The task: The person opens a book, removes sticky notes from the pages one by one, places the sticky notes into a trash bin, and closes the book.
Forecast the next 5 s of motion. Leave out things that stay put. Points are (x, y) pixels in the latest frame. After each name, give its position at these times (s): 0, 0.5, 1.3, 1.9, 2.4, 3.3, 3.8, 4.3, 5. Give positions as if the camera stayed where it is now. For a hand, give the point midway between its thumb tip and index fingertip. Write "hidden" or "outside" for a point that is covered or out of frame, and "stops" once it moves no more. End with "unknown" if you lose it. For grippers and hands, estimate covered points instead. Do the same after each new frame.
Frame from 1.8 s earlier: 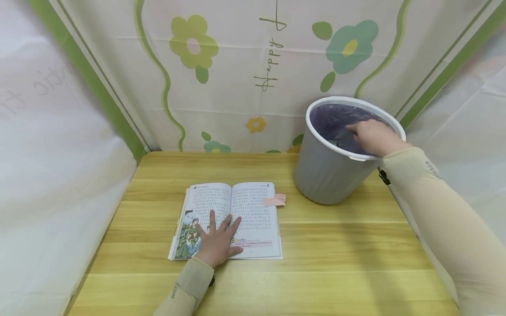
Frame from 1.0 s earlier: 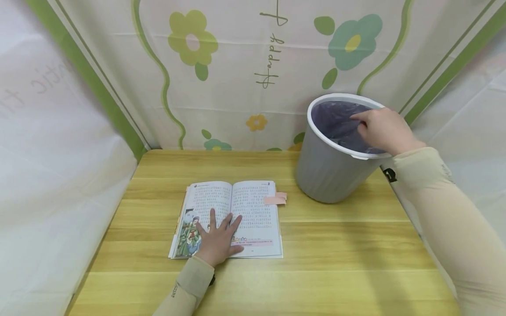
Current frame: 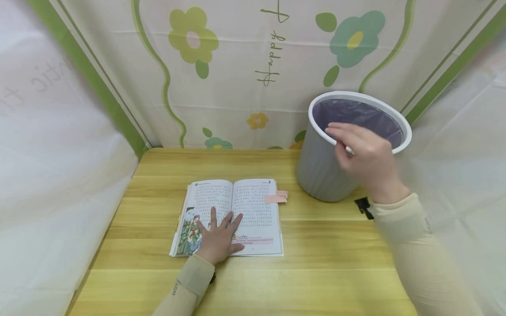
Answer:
narrow pink sticky note: (275, 199) (275, 199) (275, 199) (271, 199) (271, 200) (272, 199) (272, 198) (272, 196) (278, 169)
right hand: (336, 134) (297, 182) (280, 203) (275, 203) (275, 201) (278, 201) (279, 198) (278, 196) (288, 174)

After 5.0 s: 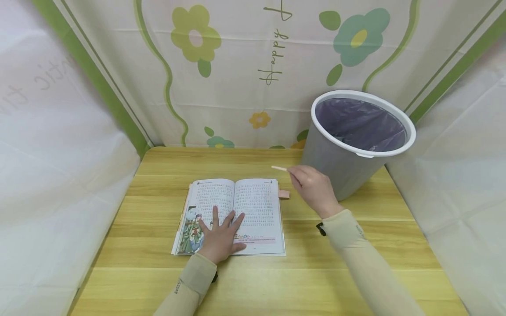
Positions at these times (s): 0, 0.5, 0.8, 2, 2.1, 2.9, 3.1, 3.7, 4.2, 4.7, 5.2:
narrow pink sticky note: (281, 169) (313, 134) (334, 115) (356, 114) (352, 130) hidden hidden hidden hidden hidden hidden
right hand: (291, 173) (327, 138) (349, 119) (369, 117) (367, 121) (365, 118) (357, 134) (290, 206) (280, 213) (279, 212) (273, 217)

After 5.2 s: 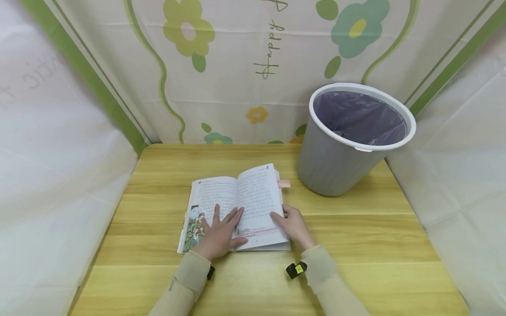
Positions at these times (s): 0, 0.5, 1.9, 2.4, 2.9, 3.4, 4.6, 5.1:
left hand: (244, 226) (210, 212) (192, 207) (199, 207) (253, 212) (253, 219) unknown
right hand: (272, 214) (271, 214) (251, 226) (256, 220) (259, 220) (259, 223) (262, 219) (264, 212)

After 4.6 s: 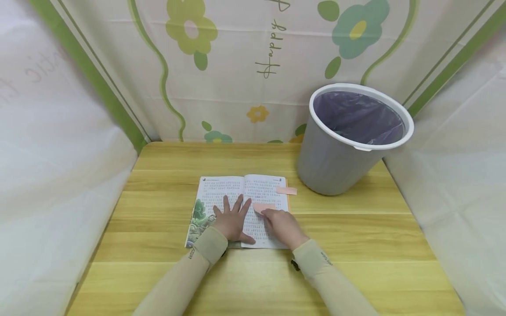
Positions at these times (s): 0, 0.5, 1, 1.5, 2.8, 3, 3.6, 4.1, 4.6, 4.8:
square pink sticky note: (264, 208) (263, 206) (265, 204) (268, 201) (304, 181) (311, 172) (349, 140) (360, 118) (357, 115) (354, 116)
right hand: (262, 217) (264, 210) (266, 208) (270, 204) (313, 183) (323, 176) (365, 141) (377, 119) (371, 114) (366, 114)

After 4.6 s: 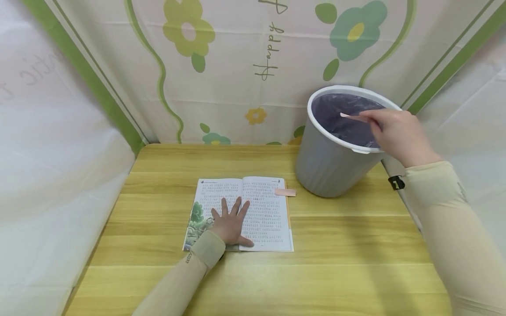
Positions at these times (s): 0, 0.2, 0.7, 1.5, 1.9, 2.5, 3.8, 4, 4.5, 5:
square pink sticky note: (355, 118) (352, 119) (340, 135) stops
right hand: (369, 117) (364, 117) (358, 125) (368, 112) (372, 107) (347, 142) (295, 201) (291, 202) stops

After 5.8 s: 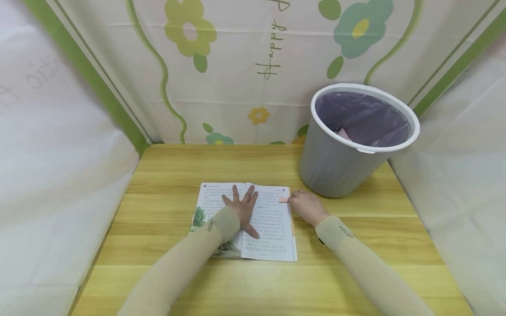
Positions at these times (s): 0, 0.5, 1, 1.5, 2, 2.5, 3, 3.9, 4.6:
narrow pink sticky note: (285, 200) (287, 200) (291, 194) (305, 184) (342, 155) (366, 122) (367, 110) (361, 115) hidden
right hand: (293, 203) (293, 200) (299, 195) (317, 184) (360, 153) (385, 121) (384, 110) (373, 114) (369, 121)

